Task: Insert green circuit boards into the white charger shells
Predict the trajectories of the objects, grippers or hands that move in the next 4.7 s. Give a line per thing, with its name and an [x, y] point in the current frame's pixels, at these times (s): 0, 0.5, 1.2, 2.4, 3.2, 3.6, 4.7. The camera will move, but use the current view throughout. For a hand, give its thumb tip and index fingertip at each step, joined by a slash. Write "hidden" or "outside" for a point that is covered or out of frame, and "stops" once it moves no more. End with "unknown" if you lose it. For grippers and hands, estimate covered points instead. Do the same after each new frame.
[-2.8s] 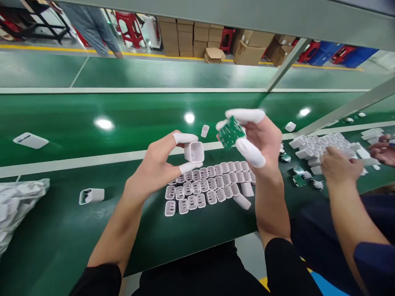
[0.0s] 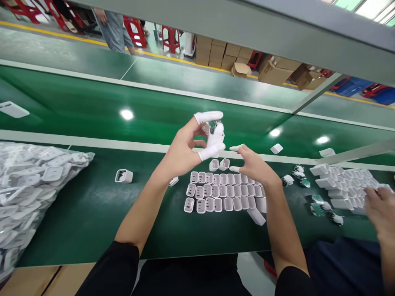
white charger shell: [214, 140] [243, 160] [253, 165] [260, 162] [259, 184] [254, 180] [207, 128]
green circuit board: [215, 127] [238, 149] hidden hidden [258, 172] [250, 168] hidden
left hand: [223, 151]/[223, 117] [244, 171]/[246, 138] [250, 193]/[233, 160] [254, 184]/[236, 149] [243, 191]/[255, 167] [234, 181]/[259, 165] [209, 134]/[197, 125]
right hand: [237, 166]/[230, 155] [234, 171]/[245, 141] [259, 188]/[244, 151] [256, 175]/[260, 147] [256, 192]/[277, 171] [252, 183]/[261, 168] [265, 176]/[291, 151]

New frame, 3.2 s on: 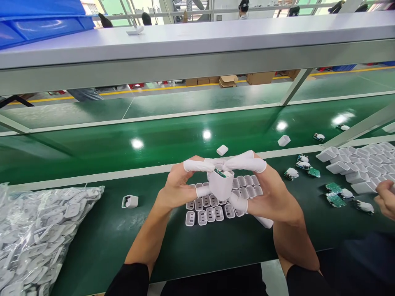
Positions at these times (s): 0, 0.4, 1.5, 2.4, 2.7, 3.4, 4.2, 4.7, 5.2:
white charger shell: [221, 183] [217, 180] [185, 143] [106, 172] stops
white charger shell: [222, 150] [222, 150] [222, 150] [185, 159] [190, 162] [164, 221] outside outside [204, 293]
left hand: [219, 193]/[214, 169] [212, 186]/[219, 167] [192, 147]/[182, 142] [188, 159]/[187, 153] [196, 165]/[193, 157] [166, 222]/[186, 195] outside/[184, 249] outside/[215, 280] outside/[205, 238]
right hand: [229, 191]/[224, 169] [229, 184]/[218, 169] [234, 175]/[238, 148] [263, 157]/[271, 140] [256, 146]/[255, 135] [205, 194]/[201, 180] [207, 250]/[209, 242] [217, 249]/[221, 249] [216, 224]/[217, 229]

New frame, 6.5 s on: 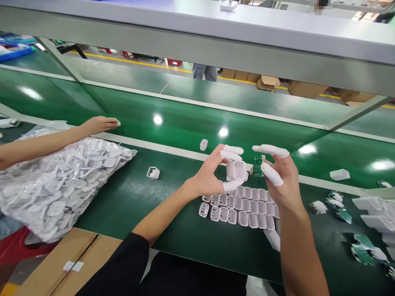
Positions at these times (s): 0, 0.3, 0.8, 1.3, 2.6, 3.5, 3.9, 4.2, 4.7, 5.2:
white charger shell: [236, 171] [233, 168] hidden hidden [220, 169] [222, 176] stops
green circuit board: [258, 165] [244, 166] [247, 164] [279, 166] [249, 175] [233, 183] [232, 183] [233, 183] [231, 181] [227, 176]
white charger shell: [204, 145] [204, 145] [188, 143] [222, 170] hidden hidden hidden hidden hidden hidden
left hand: [240, 184]/[241, 164] [239, 180]/[236, 160] [193, 143]/[187, 132] [221, 173]/[219, 167] [227, 180]/[224, 162] [232, 195]/[233, 169] [233, 197]/[234, 169] [233, 197]/[235, 169] [233, 193]/[234, 169] [230, 188]/[232, 167]
right hand: [257, 163]/[259, 148] [246, 165]/[242, 154] [252, 164]/[250, 153] [293, 168]/[280, 156] [247, 186]/[257, 162] [231, 198]/[242, 175] [232, 199]/[243, 175] [232, 197]/[242, 174] [230, 198]/[239, 172] [228, 199]/[241, 170]

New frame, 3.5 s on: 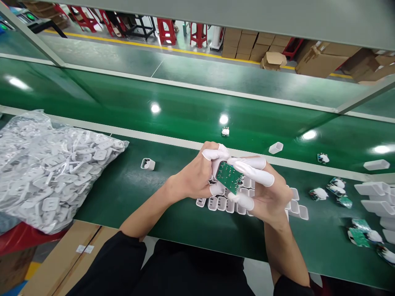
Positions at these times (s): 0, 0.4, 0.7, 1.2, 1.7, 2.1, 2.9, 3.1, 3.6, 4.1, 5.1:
white charger shell: [218, 168] [218, 168] [219, 168] [219, 168] [218, 165] [219, 163] [217, 158] [207, 158] [174, 162] [38, 116] [78, 158]
green circuit board: [229, 177] [229, 177] [229, 176] [228, 175] [223, 168] [222, 163] [222, 158] [220, 156] hidden hidden hidden
green circuit board: [225, 132] [225, 132] [225, 132] [225, 132] [225, 132] [225, 132] [225, 132] [225, 132] [160, 120] hidden hidden
left hand: [229, 189]/[230, 160] [230, 191]/[231, 160] [230, 191]/[232, 161] [230, 186]/[231, 160] [227, 181]/[229, 158] [230, 183]/[228, 157] [228, 176]/[225, 152] [227, 173]/[225, 150] [190, 160]/[190, 158] [95, 99]/[140, 110] [148, 122]/[187, 127]
right hand: [228, 192]/[240, 168] [228, 193]/[241, 168] [228, 191]/[240, 167] [226, 192]/[236, 164] [224, 193]/[238, 163] [217, 188]/[221, 174] [221, 177]/[221, 163] [222, 180]/[218, 165] [164, 120]/[164, 113] [168, 148]/[172, 144] [200, 148]/[197, 136]

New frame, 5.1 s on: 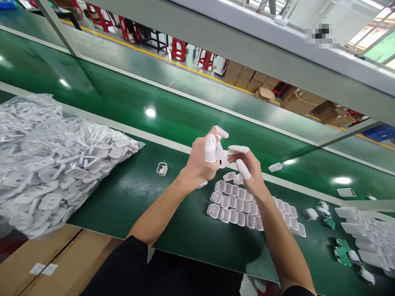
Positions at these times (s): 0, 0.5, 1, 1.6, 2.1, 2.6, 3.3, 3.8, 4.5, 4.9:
white charger shell: [220, 156] [280, 171] [321, 191] [267, 150] [218, 144] [211, 137] stops
green circuit board: [259, 166] [259, 166] [259, 166] [259, 166] [259, 166] [214, 155] [274, 163] [281, 169] [285, 184] [283, 184]
white charger shell: [276, 167] [276, 167] [276, 167] [276, 167] [276, 167] [276, 167] [276, 167] [240, 145] [253, 174] [253, 175]
left hand: [215, 133]/[230, 140] [254, 175]/[249, 157] [265, 189]/[254, 169] [211, 141]/[209, 131] [193, 136]/[196, 131] [201, 145]/[199, 140] [215, 155]/[218, 145] [238, 156]/[239, 147] [263, 179]/[282, 166] [261, 178]/[282, 167]
right hand: [231, 160]/[227, 149] [259, 168]/[252, 154] [278, 178]/[269, 166] [249, 161]/[248, 153] [202, 164]/[193, 161] [215, 160]/[212, 155] [279, 161]/[272, 153] [278, 176]/[285, 160] [276, 194]/[305, 176] [273, 196]/[304, 177]

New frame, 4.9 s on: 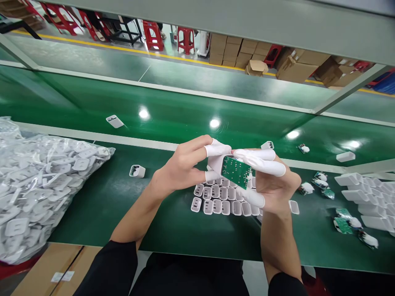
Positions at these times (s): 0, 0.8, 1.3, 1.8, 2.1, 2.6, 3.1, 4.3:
green circuit board: [236, 172] [230, 162] [228, 154] [229, 159] [231, 162] [230, 158] hidden hidden
white charger shell: [217, 164] [217, 162] [219, 158] [221, 160] [222, 161] [225, 158] [242, 159] [221, 138]
left hand: [222, 167]/[235, 151] [231, 175]/[235, 152] [235, 175]/[229, 152] [236, 177]/[234, 150] [237, 177]/[233, 152] [236, 175]/[231, 147] [231, 182]/[232, 148] [213, 144]/[215, 136]
right hand: [232, 186]/[251, 161] [226, 177]/[241, 149] [228, 164]/[232, 149] [228, 165]/[228, 160] [231, 164]/[234, 151] [221, 165]/[236, 147] [237, 171]/[236, 144] [285, 134]/[262, 127]

